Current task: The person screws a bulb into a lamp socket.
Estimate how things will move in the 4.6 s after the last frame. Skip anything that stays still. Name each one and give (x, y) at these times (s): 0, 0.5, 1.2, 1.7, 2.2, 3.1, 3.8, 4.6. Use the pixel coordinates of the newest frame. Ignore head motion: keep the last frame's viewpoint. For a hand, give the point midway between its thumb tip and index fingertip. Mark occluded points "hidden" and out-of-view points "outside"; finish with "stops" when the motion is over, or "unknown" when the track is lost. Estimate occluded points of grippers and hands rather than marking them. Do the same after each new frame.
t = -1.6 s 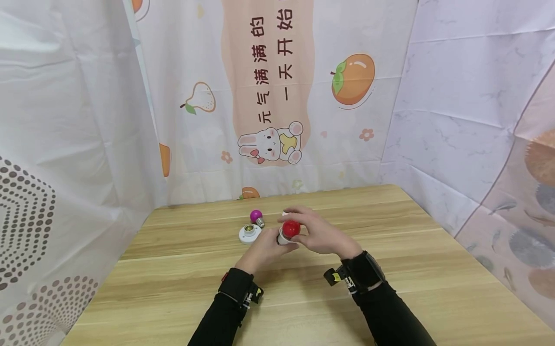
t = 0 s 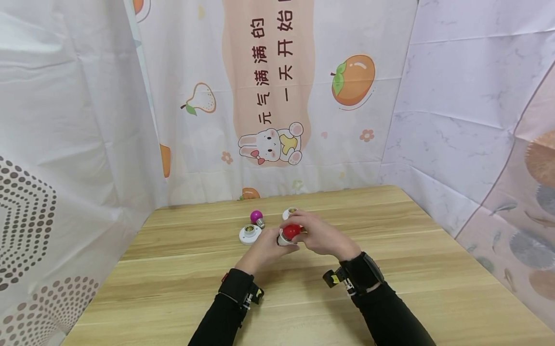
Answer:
red light bulb: (291, 232) (291, 230) (293, 228) (295, 222) (292, 220) (287, 218) (303, 222) (318, 227)
white plug-in lamp socket: (283, 239) (283, 239) (283, 238) (283, 232) (287, 233) (289, 231) (304, 235) (319, 241)
left hand: (303, 242) (303, 242) (303, 241) (296, 235) (297, 235) (296, 235) (309, 239) (321, 245)
right hand: (293, 236) (290, 236) (291, 234) (292, 225) (292, 219) (298, 236) (312, 241) (329, 246)

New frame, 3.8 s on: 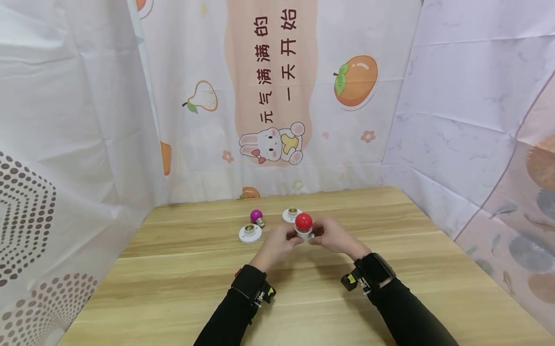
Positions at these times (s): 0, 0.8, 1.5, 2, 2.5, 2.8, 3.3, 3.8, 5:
red light bulb: (304, 222) (318, 227) (322, 230) (322, 227) (321, 226) (321, 225) (321, 224) (320, 223) (322, 215)
white plug-in lamp socket: (304, 235) (319, 241) (323, 242) (323, 240) (325, 238) (321, 238) (320, 237) (321, 236) (323, 228)
left hand: (310, 239) (321, 245) (322, 247) (321, 246) (328, 257) (321, 242) (274, 206) (257, 222) (258, 237)
right hand: (313, 241) (329, 246) (333, 248) (332, 244) (332, 243) (331, 242) (330, 240) (330, 239) (333, 234)

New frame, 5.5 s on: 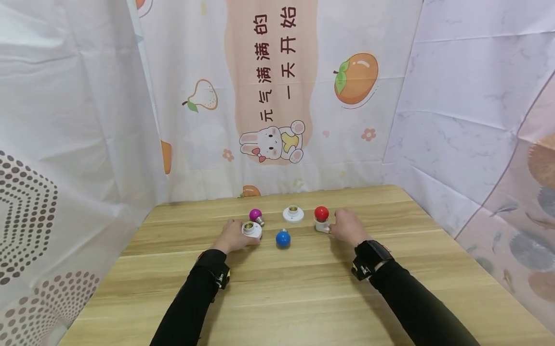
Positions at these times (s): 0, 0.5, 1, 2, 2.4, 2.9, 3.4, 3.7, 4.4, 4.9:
round white lamp socket: (251, 230) (256, 228) (277, 235) (289, 235) (287, 236) (278, 234) (272, 224) stops
blue light bulb: (283, 238) (283, 238) (283, 238) (283, 238) (283, 238) (283, 238) (283, 238) (283, 238) (280, 239) (294, 228)
left hand: (256, 237) (262, 232) (284, 241) (299, 236) (299, 241) (290, 237) (283, 226) stops
right hand: (338, 226) (324, 225) (301, 237) (296, 239) (293, 240) (297, 237) (295, 234) (291, 242) (284, 242) (297, 233)

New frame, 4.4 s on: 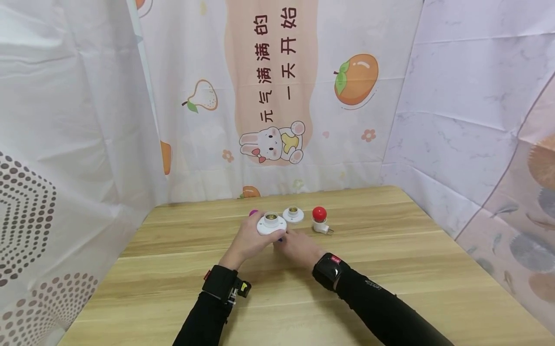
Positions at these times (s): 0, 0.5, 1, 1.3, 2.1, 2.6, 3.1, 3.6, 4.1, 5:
round white lamp socket: (271, 224) (270, 224) (269, 226) (271, 228) (273, 231) (275, 233) stops
blue light bulb: (280, 240) (295, 229) (303, 219) (301, 217) (294, 209) (290, 214) (287, 218) stops
left hand: (282, 225) (280, 226) (281, 229) (283, 229) (286, 234) (287, 235) stops
right hand: (285, 243) (297, 234) (302, 222) (302, 219) (295, 209) (291, 213) (288, 219) stops

